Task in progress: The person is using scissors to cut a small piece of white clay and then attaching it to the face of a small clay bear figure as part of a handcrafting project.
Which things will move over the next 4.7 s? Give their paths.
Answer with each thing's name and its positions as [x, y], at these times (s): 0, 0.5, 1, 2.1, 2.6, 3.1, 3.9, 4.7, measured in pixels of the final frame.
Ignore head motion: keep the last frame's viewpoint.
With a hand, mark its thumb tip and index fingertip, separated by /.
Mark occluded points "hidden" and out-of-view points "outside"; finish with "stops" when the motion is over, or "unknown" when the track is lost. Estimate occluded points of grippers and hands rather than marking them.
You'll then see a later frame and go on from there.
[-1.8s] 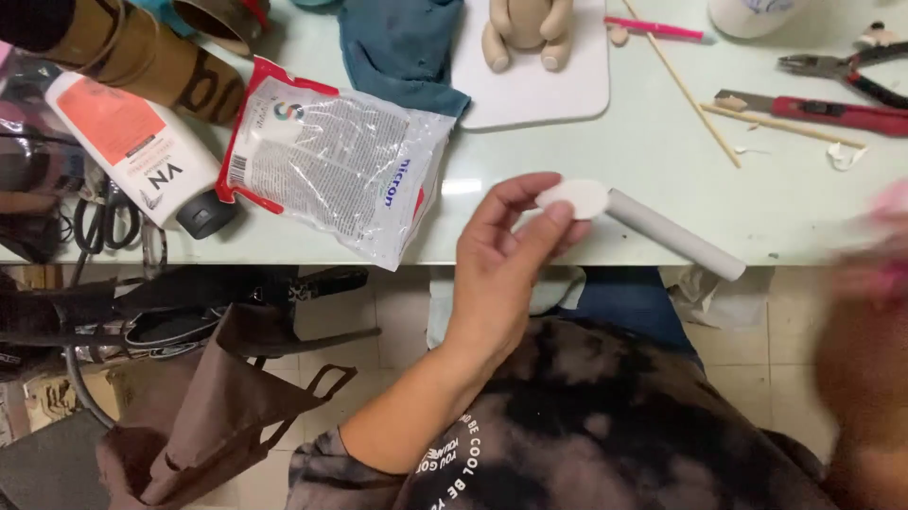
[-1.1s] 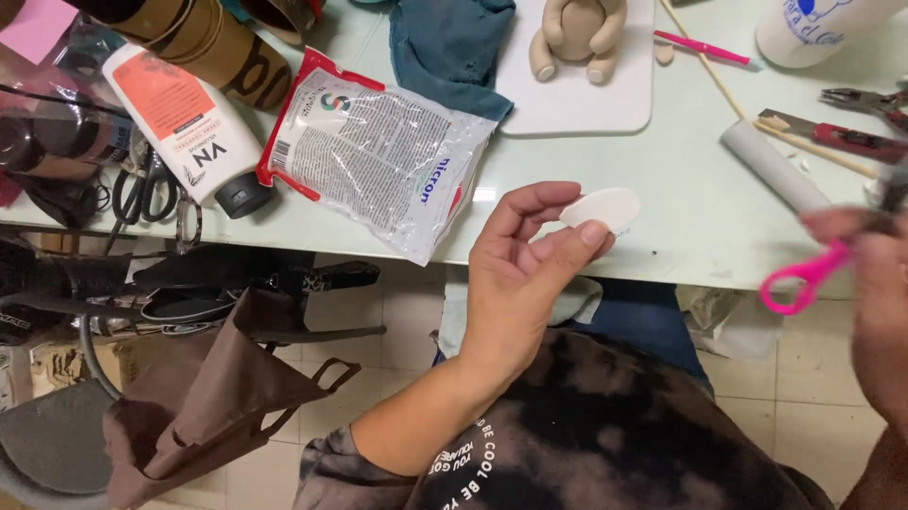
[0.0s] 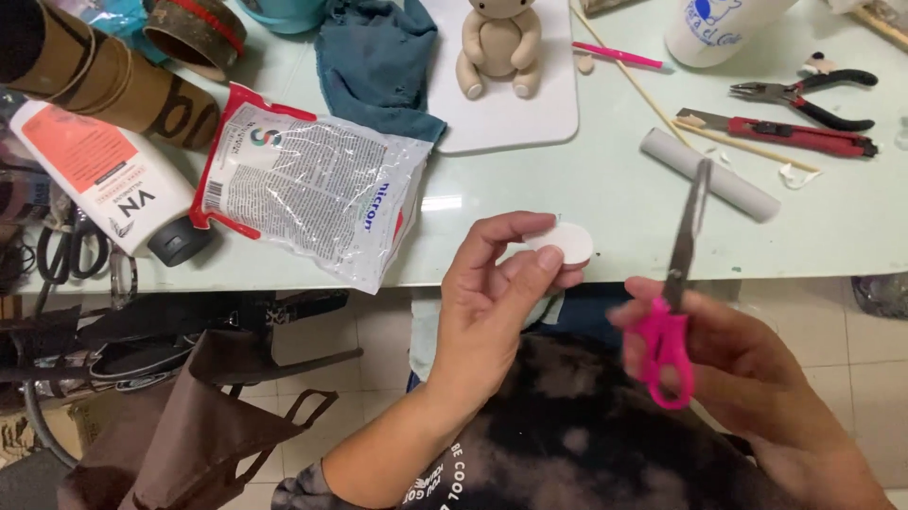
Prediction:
flat white clay oval: [565, 242] [599, 251] hidden hidden [575, 266] [632, 256] [659, 262] [646, 255]
pink-handled scissors: [671, 297] [773, 303] [851, 343] [800, 343] [710, 335] [677, 297] [681, 294] [679, 302]
left hand: [553, 262]/[552, 227] [620, 257]/[615, 210] [864, 240]/[871, 237] [653, 191]/[692, 134] [575, 268]/[567, 251] [615, 274]/[602, 245] [646, 287]/[631, 265] [627, 278]/[611, 237]
right hand: [664, 369]/[633, 289] [893, 395]/[696, 323] outside/[792, 366] [807, 401]/[737, 357] [723, 429]/[675, 343] [656, 388]/[645, 300] [652, 381]/[646, 301] [652, 373]/[652, 316]

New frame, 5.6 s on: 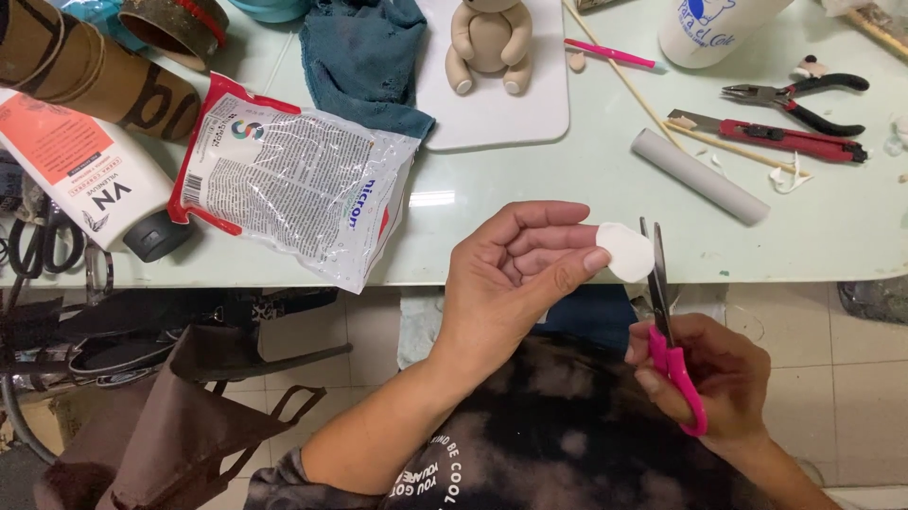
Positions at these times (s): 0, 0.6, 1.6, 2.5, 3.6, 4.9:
flat white clay oval: [624, 251] [619, 246] [629, 265] [645, 287] [627, 273] [640, 290]
pink-handled scissors: [661, 312] [654, 310] [657, 322] [671, 318] [666, 319] [675, 326]
left hand: [598, 262]/[582, 218] [605, 278]/[594, 226] [612, 283]/[613, 241] [633, 316]/[634, 266] [602, 294]/[598, 241] [626, 309]/[617, 281]
right hand: [633, 373]/[638, 330] [628, 367]/[635, 330] [632, 384]/[630, 337] [642, 379]/[646, 339] [639, 373]/[647, 340] [644, 384]/[648, 348]

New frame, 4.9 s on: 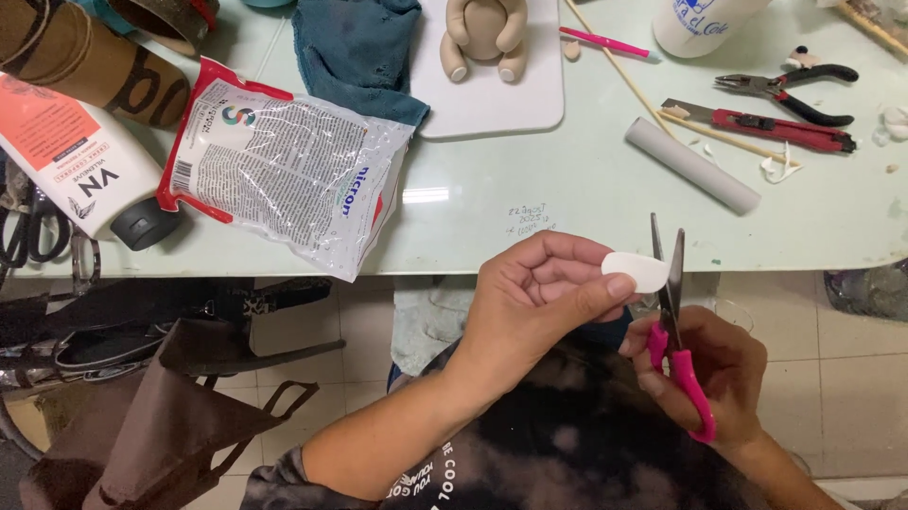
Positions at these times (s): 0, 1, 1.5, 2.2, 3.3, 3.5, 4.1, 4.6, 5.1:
flat white clay oval: [634, 272] [628, 268] [617, 263] [623, 253] [652, 284] [633, 265] [614, 242] [647, 278] [650, 284]
pink-handled scissors: [668, 312] [664, 313] [656, 316] [660, 312] [678, 315] [700, 300] [655, 328] [670, 301] [671, 305]
left hand: [621, 290]/[611, 264] [612, 283]/[596, 254] [600, 272]/[587, 243] [613, 282]/[610, 248] [634, 306]/[639, 275] [619, 288]/[619, 256] [601, 268]/[601, 230] [631, 300]/[647, 273] [633, 307]/[649, 275]
right hand: [637, 369]/[641, 333] [636, 371]/[640, 334] [631, 370]/[637, 338] [634, 362]/[645, 334] [634, 370]/[644, 332] [663, 366]/[655, 310] [651, 414]/[627, 338] [639, 380]/[627, 283] [634, 383]/[631, 291]

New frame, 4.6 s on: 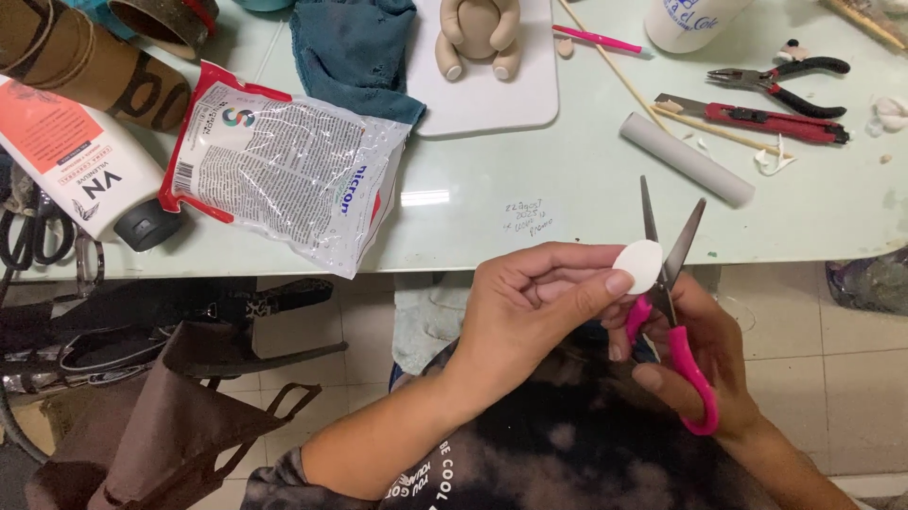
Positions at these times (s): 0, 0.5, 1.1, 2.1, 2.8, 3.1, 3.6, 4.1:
flat white clay oval: [637, 266] [640, 271] [639, 269] [625, 269] [622, 261] [628, 252] [620, 246] [593, 235]
pink-handled scissors: [663, 290] [663, 295] [665, 297] [661, 312] [663, 309] [664, 306] [659, 303] [703, 207]
left hand: [621, 287]/[637, 262] [624, 294]/[639, 264] [625, 307]/[627, 255] [599, 284]/[597, 241] [550, 241]/[582, 204] [610, 285]/[616, 254] [599, 260]/[610, 240] [580, 263]/[583, 230]
right hand: [633, 368]/[621, 274] [628, 371]/[624, 282] [627, 364]/[631, 321] [630, 372]/[640, 350] [631, 368]/[646, 340] [630, 364]/[644, 336] [629, 359]/[640, 328] [719, 257]/[732, 212]

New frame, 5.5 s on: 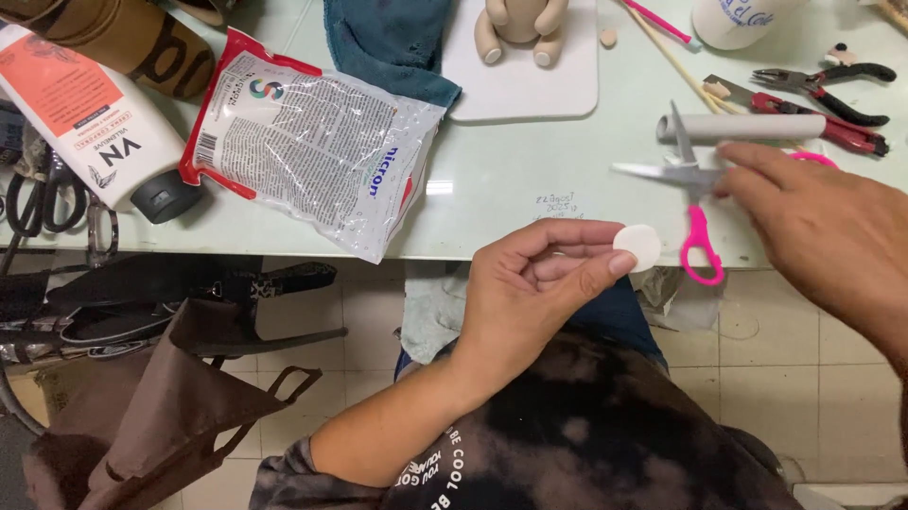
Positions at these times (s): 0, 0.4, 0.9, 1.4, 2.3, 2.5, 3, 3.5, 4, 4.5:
flat white clay oval: [637, 246] [633, 240] [651, 247] [644, 249] [630, 241] [623, 245] [566, 30] outside outside [538, 25]
left hand: [623, 268]/[618, 234] [620, 265]/[613, 228] [636, 270]/[635, 235] [636, 261]/[636, 234] [600, 239]/[620, 225] [604, 251]/[608, 232] [491, 67]/[462, 14] [505, 74]/[486, 45] [510, 86]/[493, 60] [498, 72]/[476, 33]
right hand: [761, 207]/[720, 180] [740, 176]/[721, 148] [669, 249]/[676, 226] [664, 252]/[688, 209] [635, 258]/[647, 238] [628, 263]/[635, 229] [564, 34]/[588, 21] outside outside [538, 30]/[567, 20]

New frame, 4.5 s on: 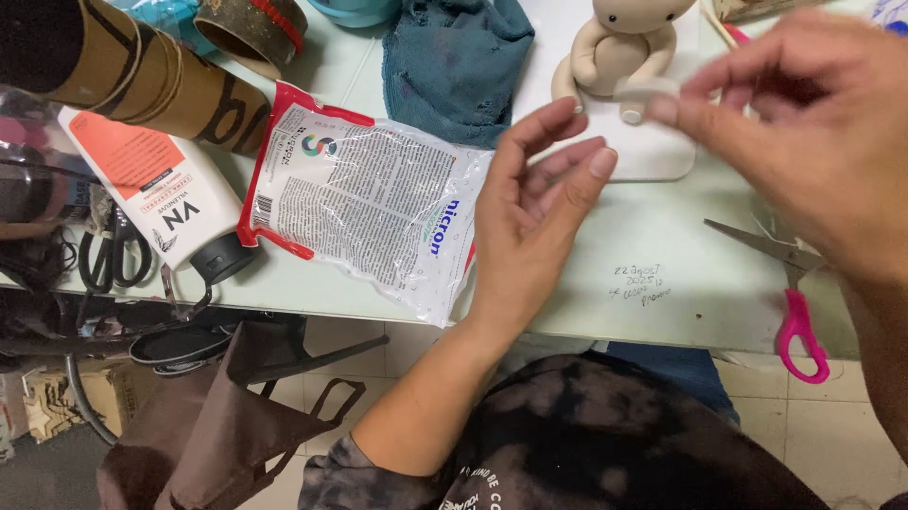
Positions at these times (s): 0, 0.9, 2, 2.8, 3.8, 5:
flat white clay oval: [645, 93] [786, 323] [854, 334] [891, 384] [874, 385] [826, 370]
pink-handled scissors: [794, 258] [875, 262] [844, 363] [845, 389] [815, 380] [787, 383]
left hand: [602, 168]/[570, 108] [760, 346]/[745, 310] [830, 379]/[805, 340] [877, 436]/[834, 385] [844, 422]/[821, 364] [781, 371]/[763, 324]
right hand: [645, 101]/[684, 89] outside [751, 453]/[801, 361] outside/[778, 403] [755, 499]/[766, 386] [734, 482]/[749, 395]

